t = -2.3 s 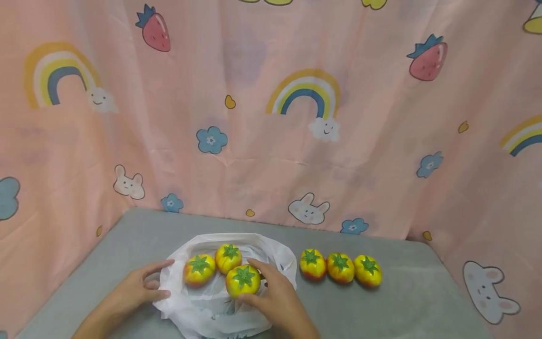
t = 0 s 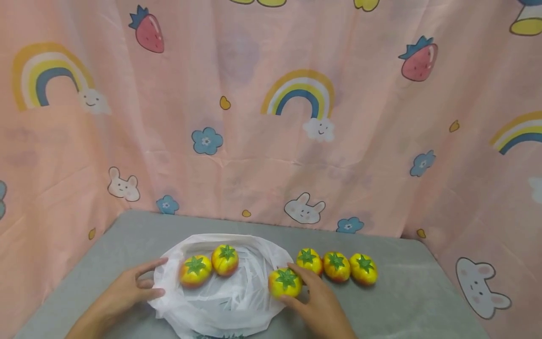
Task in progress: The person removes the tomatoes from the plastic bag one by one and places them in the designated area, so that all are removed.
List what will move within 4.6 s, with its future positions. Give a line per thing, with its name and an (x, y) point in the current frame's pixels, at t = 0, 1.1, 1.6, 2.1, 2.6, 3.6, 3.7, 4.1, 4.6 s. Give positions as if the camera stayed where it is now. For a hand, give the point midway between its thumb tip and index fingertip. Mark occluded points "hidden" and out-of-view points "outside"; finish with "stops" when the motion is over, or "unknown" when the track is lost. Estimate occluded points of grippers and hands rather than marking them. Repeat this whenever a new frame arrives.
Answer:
yellow-red tomato: (285, 283) (302, 288) (312, 289) stops
right hand: (290, 278) (308, 284) (318, 286) (322, 288) (321, 289) (326, 289) (326, 289) (323, 278) (295, 260)

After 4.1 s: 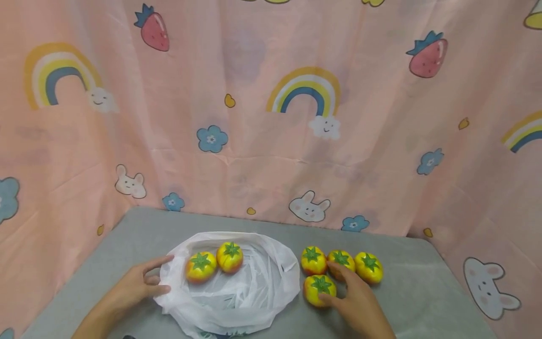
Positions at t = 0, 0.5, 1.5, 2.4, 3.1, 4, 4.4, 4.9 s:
yellow-red tomato: (229, 257) (229, 257) (229, 257) (230, 256) (232, 252) (247, 254) (254, 258) (267, 260)
right hand: (328, 277) (300, 258) (243, 250) (236, 253) (239, 249) (255, 251) (260, 254) (273, 257)

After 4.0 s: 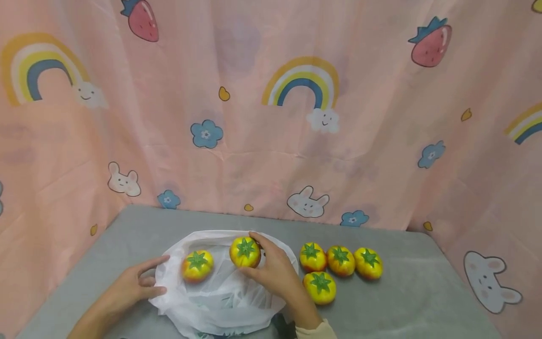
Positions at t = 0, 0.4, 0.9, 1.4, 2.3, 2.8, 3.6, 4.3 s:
yellow-red tomato: (245, 252) (251, 256) (265, 258) (279, 259) (310, 255) (327, 262) (344, 270) (353, 279)
right hand: (253, 249) (258, 252) (271, 255) (284, 255) (317, 252) (332, 257) (349, 265) (357, 273)

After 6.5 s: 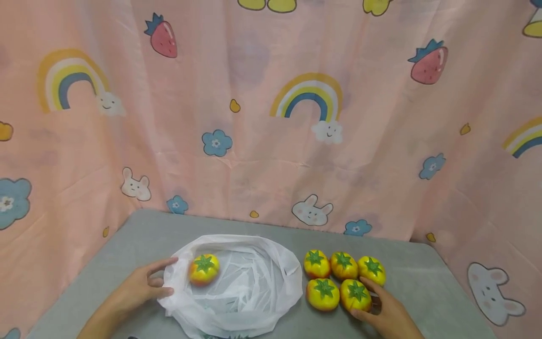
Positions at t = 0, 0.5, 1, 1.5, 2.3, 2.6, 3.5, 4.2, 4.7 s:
right hand: (358, 293) (361, 295) (360, 291) (331, 265) (253, 252) (234, 259) (217, 270) (210, 270) (221, 266)

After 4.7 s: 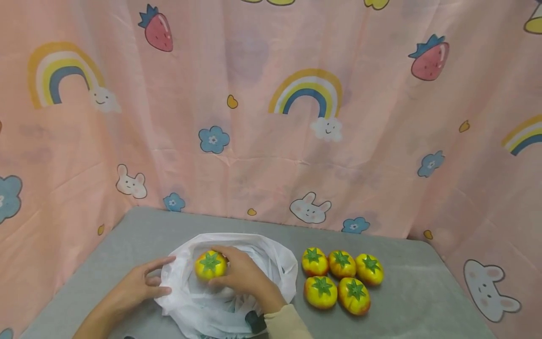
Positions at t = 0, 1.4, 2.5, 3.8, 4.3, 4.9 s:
yellow-red tomato: (211, 266) (255, 258) (296, 259) (354, 272) (371, 278) (386, 286)
right hand: (218, 264) (262, 255) (303, 255) (360, 268) (376, 271) (391, 279)

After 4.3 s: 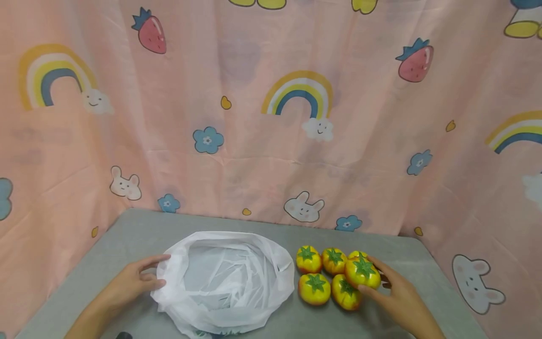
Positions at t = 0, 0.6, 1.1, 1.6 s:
yellow-red tomato: (362, 274) (377, 282) (384, 288) (380, 293)
right hand: (368, 267) (383, 275) (388, 282) (384, 289)

